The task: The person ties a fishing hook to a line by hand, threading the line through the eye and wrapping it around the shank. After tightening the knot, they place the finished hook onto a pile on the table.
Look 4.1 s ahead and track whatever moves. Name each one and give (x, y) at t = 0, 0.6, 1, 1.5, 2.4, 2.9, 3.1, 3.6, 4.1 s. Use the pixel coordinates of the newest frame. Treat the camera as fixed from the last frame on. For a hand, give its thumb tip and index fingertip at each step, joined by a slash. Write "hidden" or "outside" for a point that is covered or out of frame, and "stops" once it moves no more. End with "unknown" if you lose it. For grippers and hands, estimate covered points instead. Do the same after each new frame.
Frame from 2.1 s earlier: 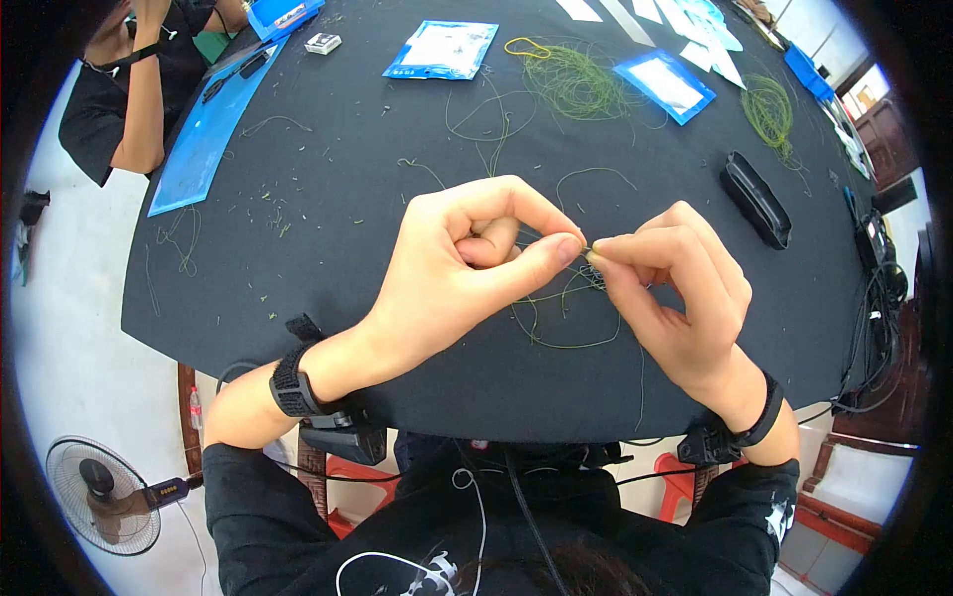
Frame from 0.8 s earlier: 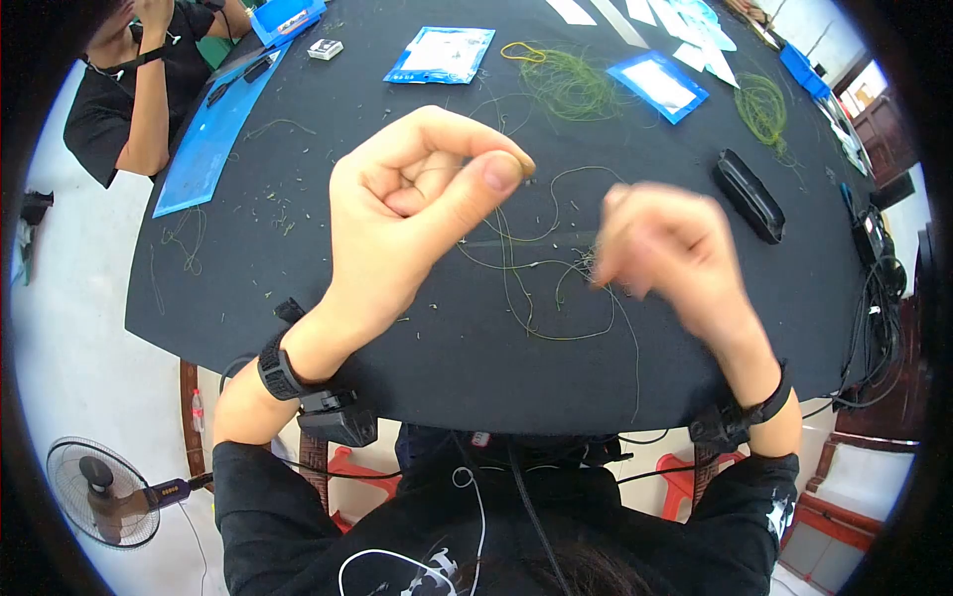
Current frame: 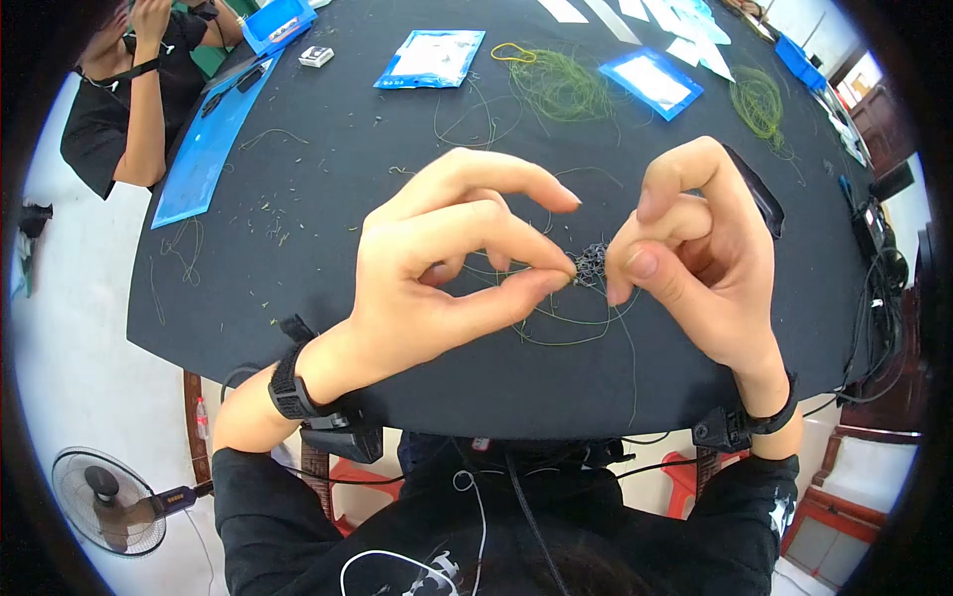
small dark fishing hook: (575, 280) (572, 272) (550, 252) (522, 256) (564, 258) (573, 294) (572, 296) (570, 293) (547, 252)
short green fishing line: (593, 288) (577, 277) (555, 262) (528, 274) (581, 275) (583, 286) (583, 289) (582, 295) (555, 256)
left hand: (539, 276)/(548, 259) (533, 278)/(540, 260) (516, 250)/(506, 238) (508, 247)/(500, 250) (541, 265)/(544, 259) (538, 300)/(545, 284) (541, 305)/(544, 291) (539, 303)/(541, 290) (524, 251)/(508, 249)
right hand: (630, 245)/(652, 200) (592, 264)/(555, 183) (575, 277)/(567, 292) (542, 351)/(505, 344) (652, 228)/(634, 257) (600, 333)/(614, 337) (599, 338)/(618, 341) (599, 333)/(618, 335) (562, 257)/(561, 260)

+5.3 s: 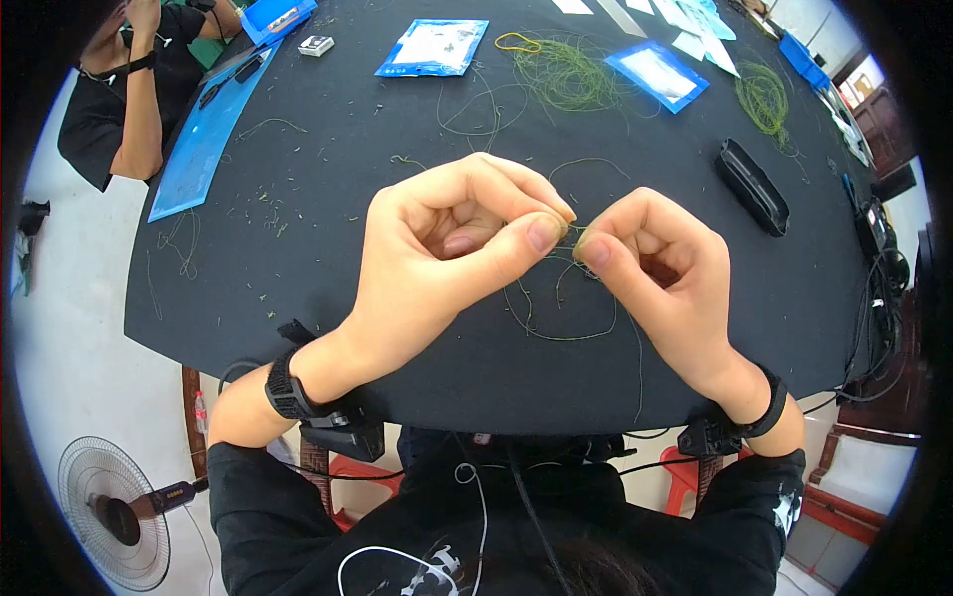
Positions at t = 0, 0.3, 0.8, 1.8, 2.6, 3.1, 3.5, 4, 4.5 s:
small dark fishing hook: (567, 228) (561, 219) (590, 301) (571, 276) (573, 279) (570, 275) (576, 274) (575, 266) (591, 317)
short green fishing line: (576, 229) (581, 232) (592, 280) (611, 262) (607, 263) (603, 265) (571, 283) (577, 299) (607, 270)
left hand: (540, 234)/(528, 240) (532, 228)/(521, 232) (550, 297)/(534, 286) (536, 288)/(536, 268) (530, 291)/(531, 274) (531, 285)/(528, 273) (545, 291)/(541, 267) (539, 273)/(544, 261) (554, 313)/(560, 311)
right hand: (584, 251)/(590, 250) (573, 287)/(582, 279) (581, 252)/(585, 264) (691, 255)/(672, 250) (645, 254)/(659, 264) (642, 265)/(659, 273) (556, 295)/(568, 290) (574, 354)/(581, 346) (632, 246)/(633, 240)

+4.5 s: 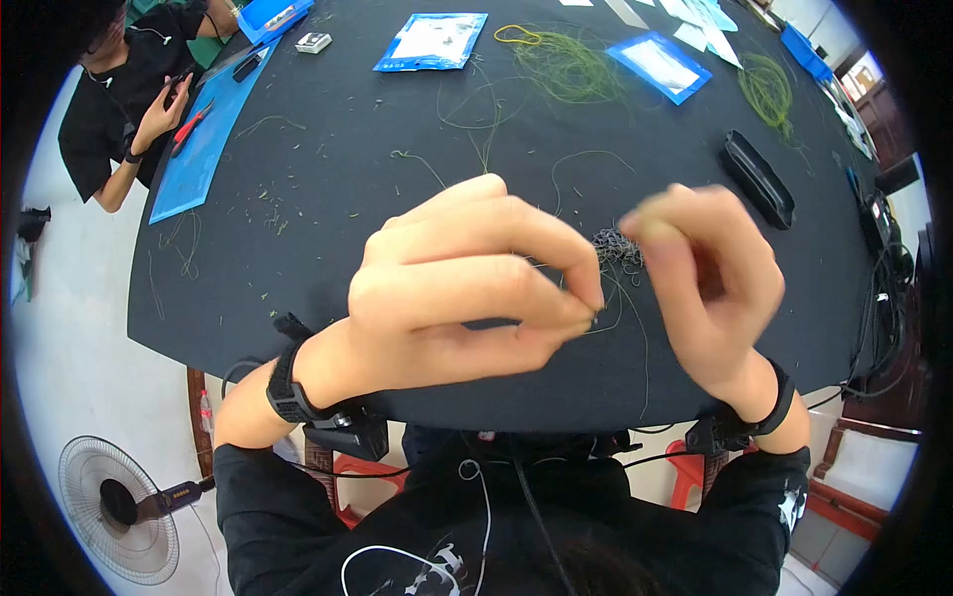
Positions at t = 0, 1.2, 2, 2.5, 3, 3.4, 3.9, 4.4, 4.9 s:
small dark fishing hook: (594, 317) (590, 282) (579, 248) (590, 281) (589, 272) (586, 275) (609, 333) (590, 282) (604, 324)
short green fishing line: (610, 268) (608, 306) (563, 290) (606, 270) (566, 295) (588, 300) (611, 322) (583, 317) (607, 312)
left hand: (556, 313)/(562, 312) (543, 288)/(562, 281) (544, 263)/(541, 248) (551, 288)/(564, 279) (545, 279)/(549, 268) (541, 286)/(560, 271) (556, 320)/(567, 324) (540, 286)/(562, 280) (556, 313)/(559, 320)
right hand: (637, 242)/(638, 237) (650, 324)/(632, 322) (556, 342)/(564, 334) (643, 275)/(638, 258) (557, 332)/(563, 328) (602, 340)/(599, 328) (581, 273)/(582, 269) (584, 369)/(582, 360) (598, 255)/(594, 253)

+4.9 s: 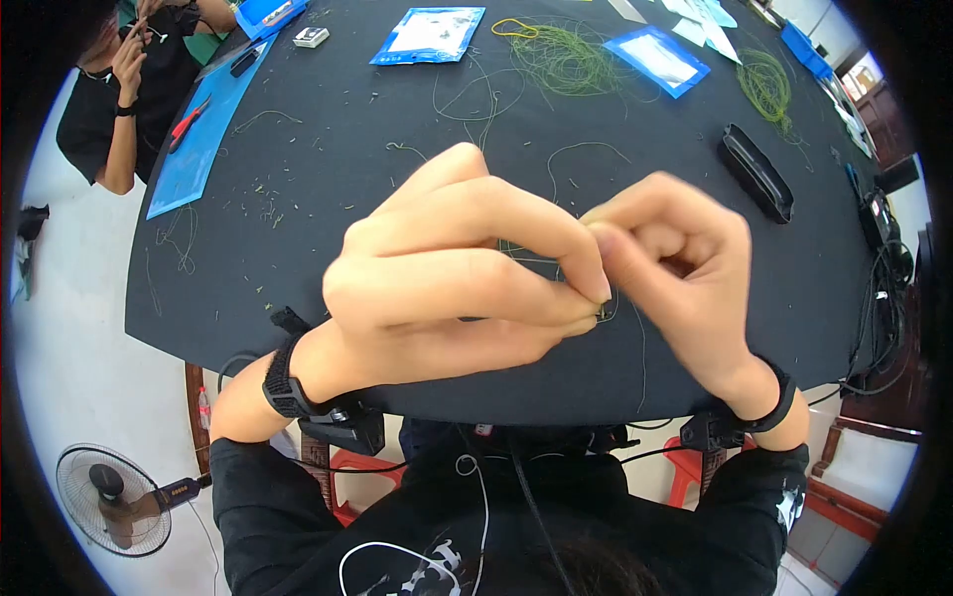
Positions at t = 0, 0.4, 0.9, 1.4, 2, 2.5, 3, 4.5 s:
small dark fishing hook: (602, 313) (579, 265) (599, 300) (569, 238) (597, 283) (572, 246) (595, 285) (589, 290)
short green fishing line: (605, 301) (561, 302) (611, 264) (554, 272) (609, 255) (559, 294) (604, 284) (601, 265)
left hand: (551, 302)/(554, 308) (533, 275)/(533, 268) (558, 302)/(566, 293) (529, 250)/(531, 241) (554, 285)/(563, 276) (532, 257)/(529, 239) (556, 287)/(562, 277) (539, 277)/(556, 274)
right hand: (595, 241)/(591, 240) (544, 356)/(546, 347) (645, 229)/(632, 219) (552, 327)/(552, 316) (638, 217)/(630, 220) (537, 362)/(538, 353) (637, 298)/(619, 280) (639, 237)/(634, 229)

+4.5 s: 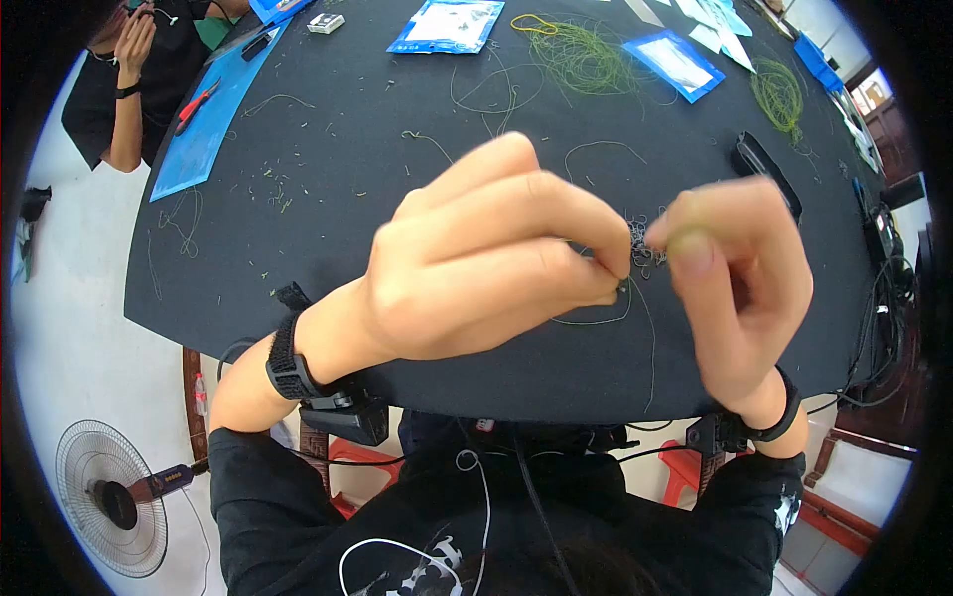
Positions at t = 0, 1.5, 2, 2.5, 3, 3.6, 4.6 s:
small dark fishing hook: (621, 289) (513, 152) (564, 192) (595, 219) (601, 231) (599, 209) hidden
short green fishing line: (636, 265) (537, 178) (627, 192) (596, 235) (599, 239) (587, 203) hidden
left hand: (570, 274)/(592, 271) (494, 134)/(496, 137) (577, 309)/(581, 302) (558, 221)/(573, 212) (566, 234)/(581, 216) (545, 191)/(552, 181) (451, 79)/(458, 76)
right hand: (675, 239)/(669, 231) (591, 198)/(586, 249) (684, 137)/(676, 110) (624, 218)/(567, 239) (611, 235)/(601, 233) (620, 210)/(622, 211) (774, 96)/(762, 83)

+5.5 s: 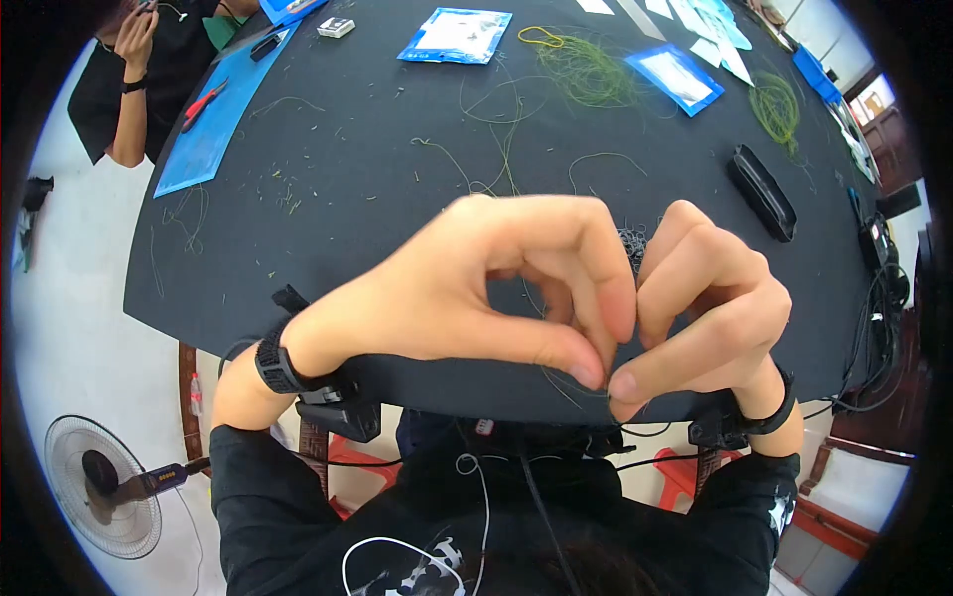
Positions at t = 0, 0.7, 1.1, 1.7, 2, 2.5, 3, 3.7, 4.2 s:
small dark fishing hook: (608, 390) (606, 382) (609, 348) hidden hidden hidden hidden hidden hidden
short green fishing line: (573, 389) (571, 381) (554, 351) hidden hidden hidden hidden hidden hidden
left hand: (593, 380)/(605, 319) (605, 354)/(606, 295) (598, 339)/(598, 311) (497, 152)/(490, 131) (358, 22)/(357, 20) (228, 80)/(221, 78) (223, 83)/(218, 87) (322, 27)/(327, 9) (469, 167)/(504, 138)
right hand: (613, 420)/(618, 392) (596, 409)/(614, 359) (598, 374)/(631, 234) (610, 272)/(566, 257) (701, 122)/(665, 116) (694, 122)/(661, 123) (691, 120)/(663, 120) (683, 128)/(655, 133) (697, 123)/(671, 123)

